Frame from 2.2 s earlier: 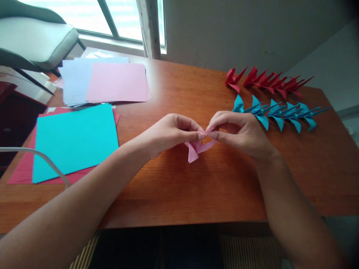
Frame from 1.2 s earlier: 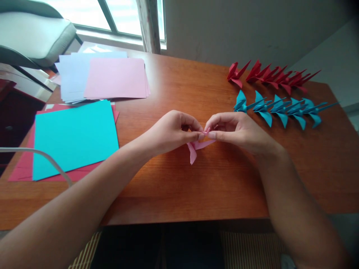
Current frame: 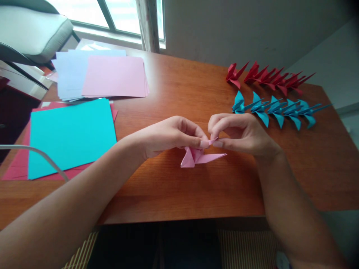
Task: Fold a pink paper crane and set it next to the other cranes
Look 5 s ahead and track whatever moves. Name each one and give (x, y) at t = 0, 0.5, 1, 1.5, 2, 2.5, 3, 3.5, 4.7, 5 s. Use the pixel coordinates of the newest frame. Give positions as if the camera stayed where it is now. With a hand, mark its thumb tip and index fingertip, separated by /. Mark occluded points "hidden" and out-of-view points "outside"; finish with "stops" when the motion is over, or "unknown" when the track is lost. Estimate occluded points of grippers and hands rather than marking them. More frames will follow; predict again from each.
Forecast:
pink paper crane: (196, 157) (199, 163) (201, 170) (200, 176) (202, 174) (204, 176) (203, 175) (203, 168) (200, 154) (201, 152)
left hand: (214, 148)/(207, 151) (216, 153)/(209, 156) (221, 157)/(212, 160) (222, 167)/(217, 164) (215, 162)/(209, 166) (216, 166)/(210, 164) (215, 166)/(210, 165) (218, 156)/(211, 157) (214, 144)/(206, 147) (213, 140)/(206, 144)
right hand: (214, 149)/(213, 145) (218, 152)/(217, 149) (217, 158)/(218, 150) (225, 166)/(221, 160) (222, 150)/(215, 155) (219, 159)/(216, 160) (219, 157)/(215, 158) (224, 150)/(219, 151) (211, 136)/(211, 139) (211, 134)/(211, 136)

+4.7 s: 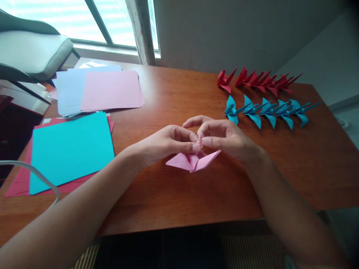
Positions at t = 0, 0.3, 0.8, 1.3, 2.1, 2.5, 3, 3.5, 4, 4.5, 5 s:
pink paper crane: (193, 161) (193, 159) (194, 159) (194, 161) (191, 157) (192, 157) (193, 162) (192, 168) (192, 172) (195, 151) (194, 139)
left hand: (205, 150)/(199, 154) (204, 147)/(199, 151) (207, 148)/(200, 152) (206, 154)/(200, 157) (206, 145)/(200, 150) (206, 145)/(199, 150) (202, 152)/(202, 154) (204, 159)/(203, 161) (204, 163)/(204, 166) (206, 139)/(202, 141) (205, 127)/(201, 128)
right hand: (201, 143)/(202, 146) (201, 142)/(203, 143) (200, 145)/(202, 146) (199, 149)/(202, 149) (197, 142)/(202, 139) (198, 142)/(200, 139) (199, 149)/(189, 130) (198, 163)/(184, 139) (200, 163)/(182, 131) (203, 123)/(201, 123) (194, 125)/(198, 125)

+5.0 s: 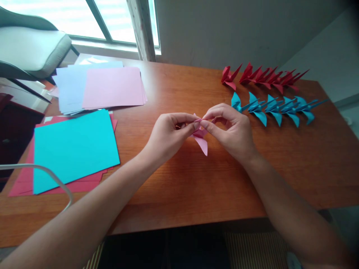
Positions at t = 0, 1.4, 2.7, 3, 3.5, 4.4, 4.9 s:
pink paper crane: (200, 137) (209, 136) (211, 134) (212, 132) (211, 133) (211, 134) (211, 136)
left hand: (213, 124)/(207, 126) (208, 128)/(201, 132) (201, 127)/(202, 131) (204, 127)/(204, 132) (200, 129)/(202, 134) (203, 125)/(202, 129) (200, 126)/(202, 129)
right hand: (200, 122)/(203, 123) (201, 127)/(203, 112) (202, 125)/(207, 113) (204, 123)/(209, 110) (204, 123)/(208, 110) (203, 125)/(208, 114) (201, 125)/(205, 120)

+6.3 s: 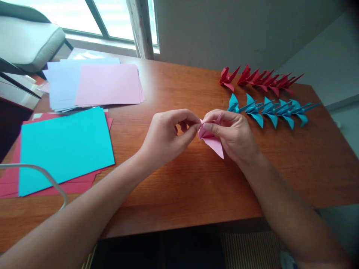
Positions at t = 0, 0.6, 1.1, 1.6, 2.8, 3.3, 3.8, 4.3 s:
pink paper crane: (210, 138) (210, 140) (208, 138) (205, 135) (201, 137) (201, 139) (197, 133) (196, 135)
left hand: (198, 127)/(201, 131) (200, 131)/(202, 135) (201, 124)/(200, 132) (200, 126)/(199, 131) (195, 119)/(193, 125) (190, 132)/(193, 138) (186, 126)/(189, 132) (188, 122)/(190, 127)
right hand: (201, 125)/(206, 126) (203, 125)/(205, 129) (201, 122)/(202, 126) (201, 121)/(202, 126) (206, 116)/(203, 121) (220, 106)/(204, 121) (202, 119)/(200, 119) (201, 120)/(201, 120)

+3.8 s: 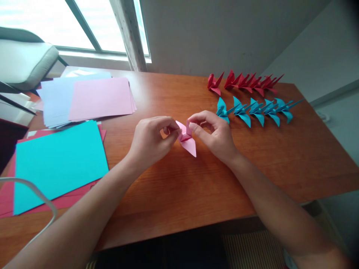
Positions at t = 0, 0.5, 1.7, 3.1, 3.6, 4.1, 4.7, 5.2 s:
pink paper crane: (187, 138) (186, 140) (180, 147) (183, 150) (181, 154) (180, 150) (182, 147) (181, 147)
left hand: (176, 133)/(180, 138) (178, 129)/(181, 133) (181, 130)/(185, 132) (188, 130)/(187, 129) (188, 134)/(185, 133) (190, 131)/(186, 132) (188, 128)/(186, 130) (187, 127)/(185, 129)
right hand: (190, 125)/(189, 125) (190, 126)/(191, 126) (187, 129)/(185, 130) (186, 134)/(186, 135) (185, 137)/(185, 138) (185, 135)/(186, 137) stops

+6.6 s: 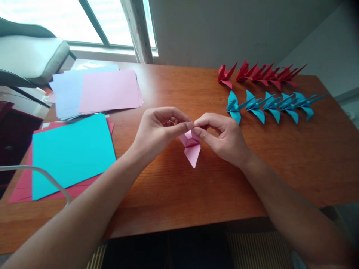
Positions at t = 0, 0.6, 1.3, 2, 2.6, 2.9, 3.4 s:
pink paper crane: (191, 145) (193, 144) (188, 144) (195, 156) (195, 155) (196, 158) (191, 157)
left hand: (196, 123)/(192, 127) (196, 123)/(191, 124) (173, 96)/(170, 100) (191, 145)/(194, 147) (188, 145)/(193, 148) (183, 131)/(183, 134) (189, 143)/(192, 145)
right hand: (193, 130)/(193, 135) (192, 129)/(194, 134) (190, 131)/(193, 137) (192, 142)/(193, 146) (190, 141)/(191, 147) (190, 145)/(193, 151) (189, 144)/(190, 147)

